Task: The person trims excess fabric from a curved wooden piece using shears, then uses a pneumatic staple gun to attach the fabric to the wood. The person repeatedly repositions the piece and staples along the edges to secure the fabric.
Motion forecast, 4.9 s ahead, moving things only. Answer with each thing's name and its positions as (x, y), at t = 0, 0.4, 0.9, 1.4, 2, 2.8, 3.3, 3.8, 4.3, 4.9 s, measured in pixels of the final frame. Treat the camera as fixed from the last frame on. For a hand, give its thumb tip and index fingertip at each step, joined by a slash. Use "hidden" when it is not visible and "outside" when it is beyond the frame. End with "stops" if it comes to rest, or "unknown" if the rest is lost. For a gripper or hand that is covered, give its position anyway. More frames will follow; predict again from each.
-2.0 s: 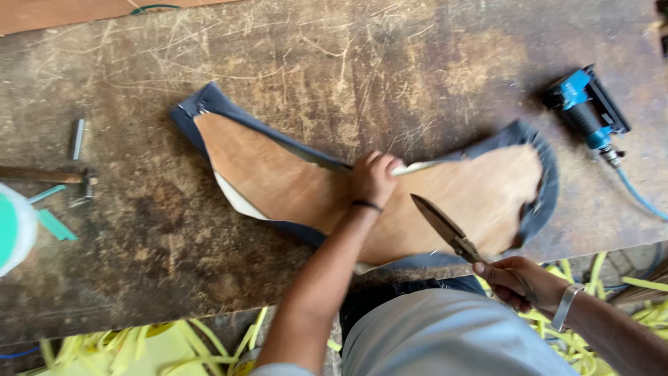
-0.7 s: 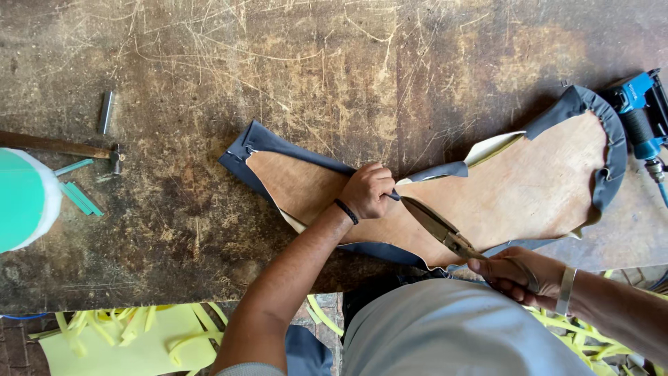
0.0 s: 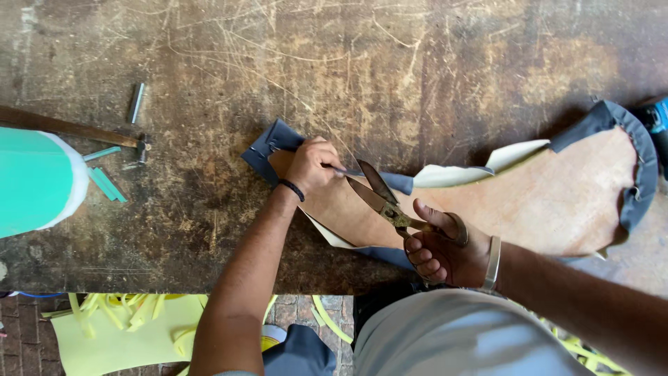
curved wooden panel with dark fabric: (470, 209) (466, 212) (446, 219) (454, 227) (462, 220) (557, 174) (544, 166) (559, 158) (557, 156) (555, 154)
large metal shears: (395, 214) (385, 215) (458, 110) (474, 79) stops
blue pneumatic staple gun: (655, 125) (655, 125) (655, 125) (655, 125) (655, 125) (655, 125) (655, 125) outside (640, 205) (617, 197)
left hand: (341, 171)/(339, 170) (341, 173)/(333, 174) (404, 189)/(392, 174) (446, 191)/(438, 186) (411, 250)/(404, 214) (528, 197)/(542, 146) (528, 196)/(535, 139) (526, 187)/(540, 132) (527, 184)/(543, 127) (522, 184)/(540, 124)
right hand: (422, 202)/(424, 247) (404, 217)/(418, 244) (449, 143)/(463, 155) (474, 213)/(464, 174) (450, 212)/(446, 198) (539, 215)/(547, 209) (527, 175)/(514, 177) (614, 144)/(659, 129) (599, 222)/(605, 208) (566, 218)/(578, 214)

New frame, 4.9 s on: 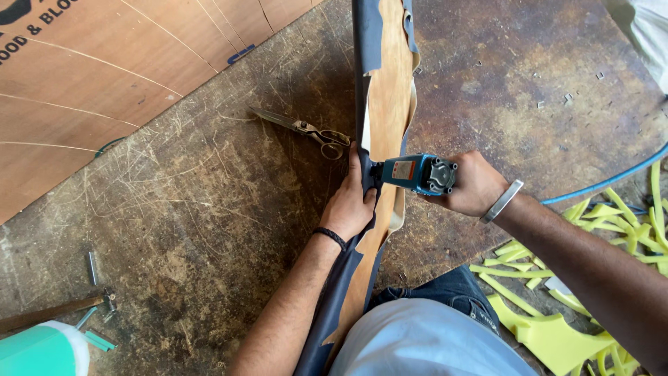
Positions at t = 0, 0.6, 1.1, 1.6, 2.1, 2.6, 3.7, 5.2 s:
curved wooden panel with dark fabric: (380, 155) (378, 158) (378, 161) (384, 162) (396, 155) (405, 154) (368, 163) (381, 184)
blue pneumatic staple gun: (417, 174) (412, 185) (403, 235) (491, 163) (492, 174) (492, 174) (492, 174) (485, 178)
left hand: (374, 192)/(348, 142) (354, 232)/(338, 199) (364, 236)/(342, 178) (387, 221)/(355, 167) (392, 188)/(373, 138) (400, 223)/(370, 170) (364, 154)/(349, 126) (375, 149)/(346, 109)
right hand: (425, 200)/(439, 188) (417, 214)/(430, 203) (419, 247)/(416, 231) (472, 183)/(480, 145) (397, 111)/(394, 119) (420, 140)/(414, 146) (389, 118)/(379, 125) (474, 215)/(488, 183)

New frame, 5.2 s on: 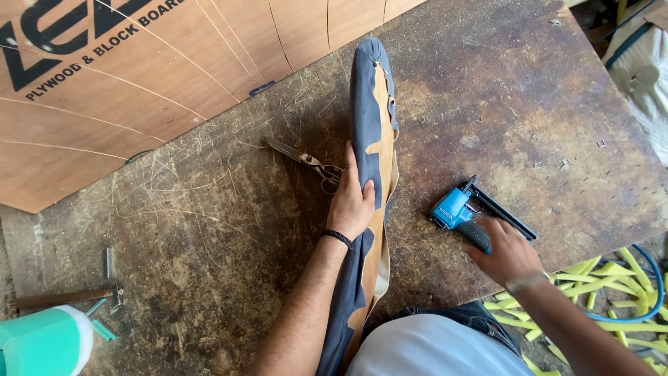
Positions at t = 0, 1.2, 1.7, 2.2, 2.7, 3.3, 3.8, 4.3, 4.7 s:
curved wooden panel with dark fabric: (373, 214) (368, 220) (370, 214) (370, 193) (373, 177) (367, 190) (367, 203) (366, 202) (370, 194)
blue pneumatic staple gun: (475, 216) (411, 190) (444, 173) (467, 176) (467, 176) (467, 176) (457, 162) (414, 101) (418, 123)
left hand: (369, 181)/(344, 144) (378, 215)/(334, 142) (380, 208)/(341, 140) (383, 203)/(353, 152) (372, 72)/(373, 50) (367, 116)/(336, 69) (365, 120)/(334, 74) (368, 132)/(335, 77) (360, 117)/(341, 79)
right hand: (466, 250)/(483, 220) (411, 214)/(413, 191) (439, 195)/(454, 175) (396, 79)/(384, 94) (411, 67)/(402, 83) (385, 130)/(393, 132) (445, 180)/(461, 161) (408, 121)/(410, 106) (414, 146)/(414, 131)

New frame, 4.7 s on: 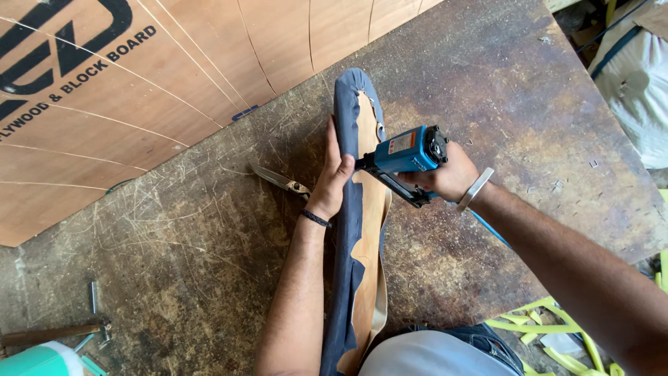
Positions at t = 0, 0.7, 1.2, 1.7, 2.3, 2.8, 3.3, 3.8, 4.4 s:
curved wooden panel with dark fabric: (361, 232) (369, 221) (384, 171) (376, 158) (419, 166) (401, 158) (398, 156) (391, 146) (390, 140)
blue pneumatic staple gun: (407, 157) (459, 179) (461, 192) stops
left hand: (348, 156)/(328, 114) (363, 203)/(347, 165) (392, 114)/(366, 69) (379, 193)/(369, 184) (367, 263)/(362, 235) (378, 255)/(371, 215) (388, 258)/(365, 220) (376, 246)/(357, 211) (362, 196)/(373, 183)
right hand: (404, 179)/(403, 164) (442, 199)/(449, 166) (378, 207)/(386, 213) (383, 193)/(379, 209) (412, 219)/(401, 214) (403, 210)/(398, 209) (397, 228)/(391, 231) (407, 215)/(394, 215) (391, 202)/(384, 220)

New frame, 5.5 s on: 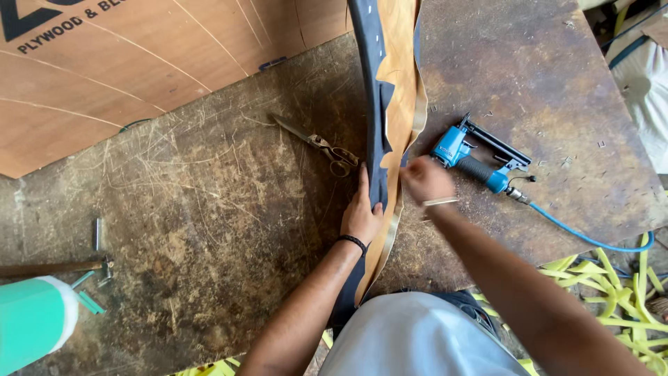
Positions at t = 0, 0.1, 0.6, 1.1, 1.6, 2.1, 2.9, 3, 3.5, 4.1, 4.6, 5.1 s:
curved wooden panel with dark fabric: (397, 104) (396, 94) (404, 90) (404, 96) (401, 99) (399, 98) (474, 118) (469, 117) (436, 112) (429, 104) (408, 107) (387, 115)
blue pneumatic staple gun: (477, 157) (478, 148) (435, 174) (421, 190) (411, 207) (499, 180) (504, 183) stops
left hand: (382, 203)/(360, 159) (383, 202)/(361, 159) (387, 201)/(369, 159) (390, 206)/(365, 160) (389, 208)/(363, 161) (387, 203)/(363, 158) (431, 199)/(422, 165) (431, 196)/(423, 164) (394, 233)/(391, 209) (415, 244)/(393, 211) (393, 241)/(373, 204) (388, 250)/(366, 217)
right hand: (406, 166)/(412, 170) (447, 168)/(466, 149) (441, 195)/(444, 176) (429, 212)/(438, 205) (425, 225)/(430, 212) (468, 197)/(480, 172) (416, 223)/(409, 210) (422, 219)/(409, 214) (428, 209)/(410, 221) (422, 211)/(412, 219) (405, 223)/(404, 227) (477, 209)/(492, 190)

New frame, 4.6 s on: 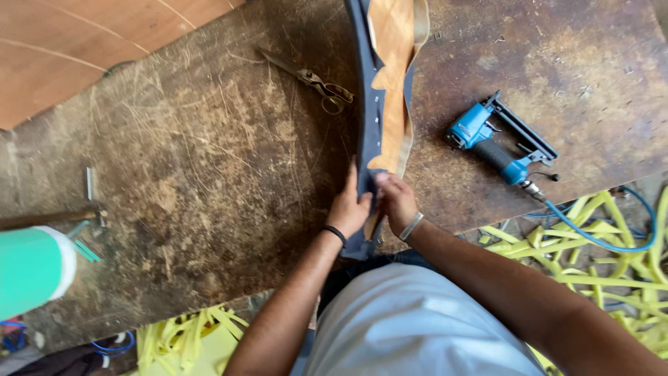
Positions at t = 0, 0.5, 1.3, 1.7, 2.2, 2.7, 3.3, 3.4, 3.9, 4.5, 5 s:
curved wooden panel with dark fabric: (386, 47) (364, 57) (371, 76) (355, 83) (358, 60) (353, 43) (350, 51) (343, 54) (349, 122) (330, 52) (371, 91)
blue pneumatic staple gun: (499, 139) (485, 136) (398, 180) (383, 221) (396, 193) (426, 133) (460, 138) (469, 154) stops
left hand: (368, 195)/(349, 157) (364, 206)/(342, 172) (376, 207)/(347, 172) (362, 261)/(342, 214) (359, 256)/(346, 215) (353, 258)/(339, 221) (356, 252)/(338, 235) (348, 259)/(329, 243) (197, 229)/(151, 198) (296, 121)/(303, 101) (327, 82)/(349, 35)
right hand: (382, 178)/(381, 182) (457, 163)/(474, 141) (398, 204)/(417, 190) (392, 241)/(411, 230) (400, 215)/(421, 204) (424, 154)/(445, 140) (436, 120)/(432, 96) (381, 109)/(363, 85) (328, 137)/(328, 102) outside/(366, 0) (413, 75)/(390, 77)

